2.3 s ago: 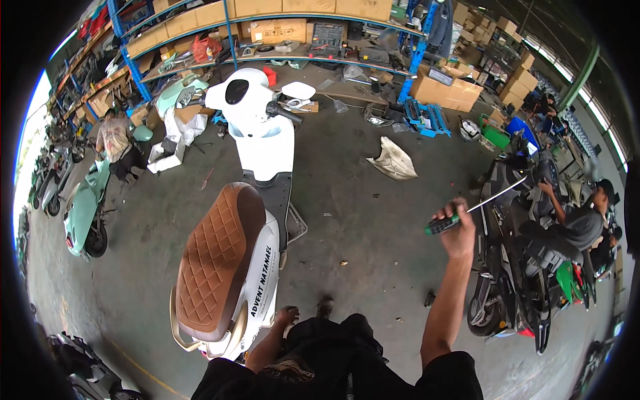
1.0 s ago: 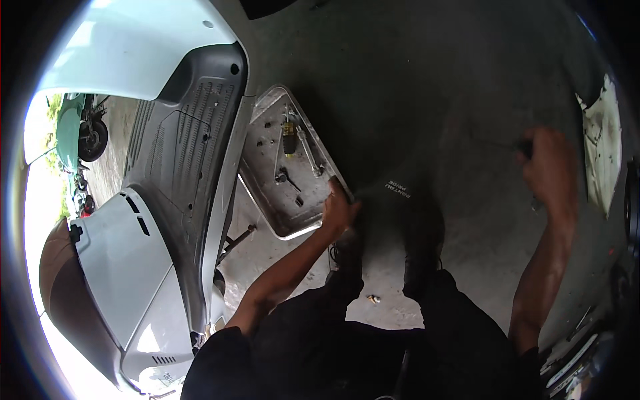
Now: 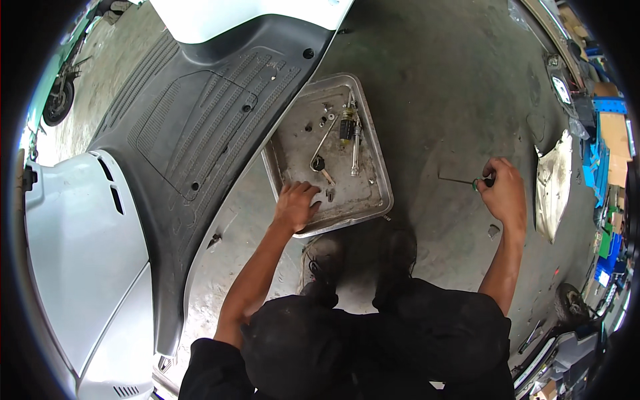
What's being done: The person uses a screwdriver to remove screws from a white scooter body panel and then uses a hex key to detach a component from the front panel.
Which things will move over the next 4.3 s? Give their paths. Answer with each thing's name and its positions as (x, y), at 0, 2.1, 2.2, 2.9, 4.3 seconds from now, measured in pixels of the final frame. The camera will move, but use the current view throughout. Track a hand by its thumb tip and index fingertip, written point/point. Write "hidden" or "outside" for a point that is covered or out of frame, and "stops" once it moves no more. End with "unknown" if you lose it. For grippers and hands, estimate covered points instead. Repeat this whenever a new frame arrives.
green and black screwdriver: (474, 183) (479, 199) (479, 199) (453, 185) outside
small screw: hidden hidden hidden (356, 121) (305, 51)
left hand: (314, 205)/(316, 191) (352, 135)/(347, 128) (354, 134)/(349, 129) (343, 119)/(352, 118) (303, 53)/(300, 46)
right hand: (482, 181)/(490, 175) (486, 202)/(495, 201) (487, 202)/(496, 201) (467, 196)/(477, 197) unknown

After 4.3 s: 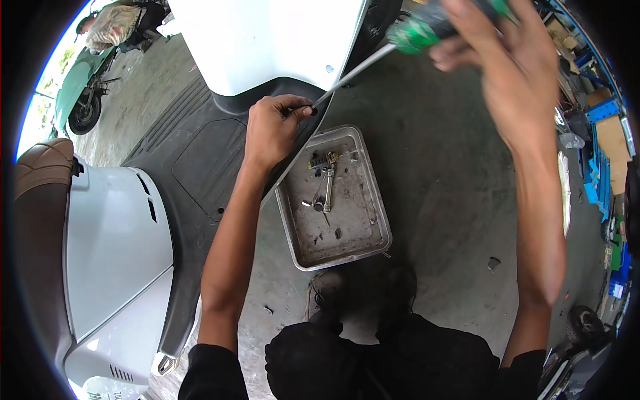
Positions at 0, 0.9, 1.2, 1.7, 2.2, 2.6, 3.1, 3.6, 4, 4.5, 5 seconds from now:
green and black screwdriver: (402, 41) (289, 36) (292, 27) (301, 31) (297, 26) (296, 30) (310, 43) (291, 45) (280, 4) (296, 41) (307, 25)
left hand: (310, 110)/(308, 103) (322, 72)/(276, 31) (313, 29)/outside (303, 24)/outside (323, 25)/outside (327, 28)/outside (352, 10)/(339, 15) outside outside outside outside
right hand: (456, 0)/outside outside outside outside outside outside (200, 9)/(238, 18) outside (350, 131)/(358, 119) (283, 139)/(297, 126) (279, 143)/(298, 127)

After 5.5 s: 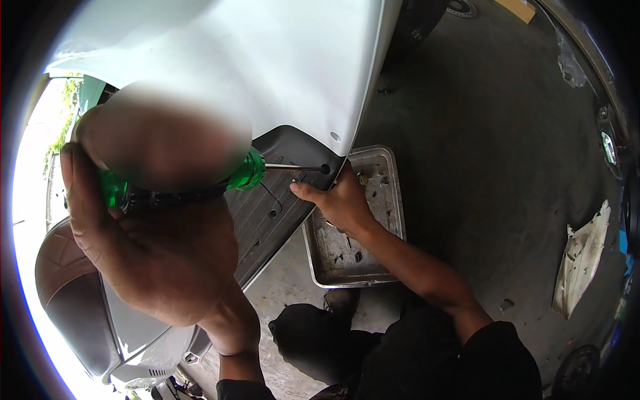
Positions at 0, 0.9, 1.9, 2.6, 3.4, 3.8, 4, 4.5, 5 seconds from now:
green and black screwdriver: (243, 170) (138, 120) (239, 163) (227, 124) (271, 153) (286, 122) (280, 120) (459, 215) (474, 233)
left hand: (75, 172)/(116, 163) (96, 63)/(156, 152) (237, 206)/(214, 152) (250, 227)/(210, 121) (194, 256)/(164, 140) (291, 206)/(269, 175) (292, 204)/(268, 174) (362, 248)/(366, 233) (386, 237)/(390, 233)
right hand: (293, 189)/(319, 156) (296, 188)/(318, 159) (267, 141)/(236, 139) (276, 180)/(275, 152) (285, 168)/(270, 153) (293, 152)/(276, 140) (287, 150)/(268, 137) (401, 236)/(403, 215) (460, 238)/(456, 226)

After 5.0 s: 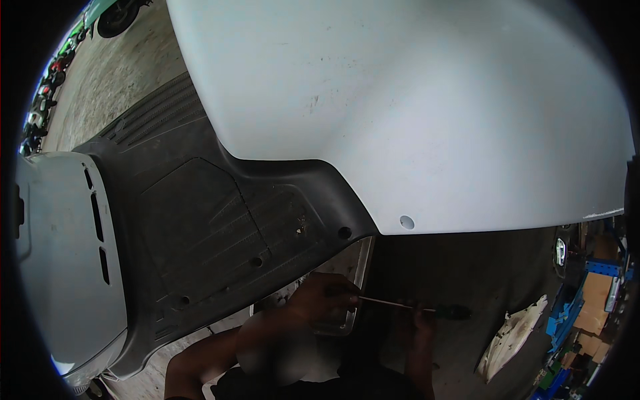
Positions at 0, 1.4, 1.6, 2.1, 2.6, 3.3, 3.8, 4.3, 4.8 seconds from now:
green and black screwdriver: (435, 311) (507, 344) (516, 345) (492, 354) (375, 264) (465, 184) (496, 246) (515, 236) (517, 261)
small screw: hidden (360, 262) (356, 248) (362, 238) hidden hidden hidden hidden hidden
left hand: (355, 300)/(355, 294) (355, 269)/(369, 257) (352, 261)/(362, 248) (360, 246)/(372, 241) (365, 243)/(385, 226) (384, 205)/(409, 194) (391, 217)/(412, 218) (384, 212)/(404, 215) (387, 214)/(406, 214)
right hand: (420, 313)/(419, 301) (520, 378)/(556, 348) (527, 389)/(567, 359) unknown

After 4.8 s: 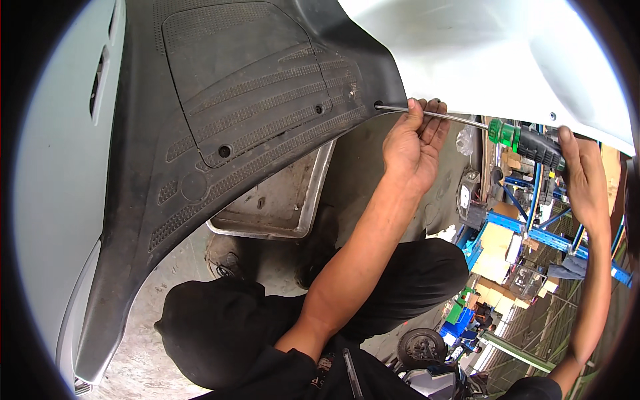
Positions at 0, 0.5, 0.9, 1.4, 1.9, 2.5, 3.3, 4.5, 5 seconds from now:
green and black screwdriver: (496, 131) (494, 112) (495, 119) (495, 120) (493, 117) (492, 111) (494, 113) (345, 149) (345, 149)
left hand: (411, 99)/(421, 103) (402, 95)/(415, 98) (398, 94)/(409, 98) (380, 101)/(398, 104) (358, 100)/(348, 92) (359, 102)/(339, 97) (348, 101)/(328, 100) (315, 117)/(333, 56) (310, 119)/(333, 61)
right hand: (554, 133)/(558, 141) (549, 131)/(550, 102) (550, 125)/(546, 93) (535, 142)/(540, 114) (515, 114)/(520, 103) (504, 118)/(516, 92) (508, 136)/(488, 93) (367, 154)/(347, 146) (344, 102)/(332, 85)

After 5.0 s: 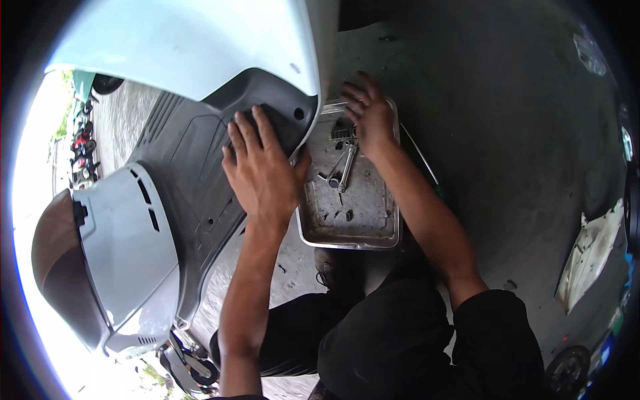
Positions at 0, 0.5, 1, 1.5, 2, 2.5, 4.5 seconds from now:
green and black screwdriver: (436, 186) (437, 188) (444, 182) (443, 182) (445, 193) (524, 205) (226, 52)
left hand: (296, 149)/(252, 107) (308, 212)/(310, 186) (233, 283)/(229, 251) (224, 263)/(261, 228) (330, 224)/(329, 189) (326, 135)/(275, 89) (326, 140)/(320, 90)
right hand: (372, 87)/(358, 75) (449, 206)/(460, 191) (450, 190)/(461, 179) (448, 191)/(462, 178) (457, 203)/(467, 191) unknown

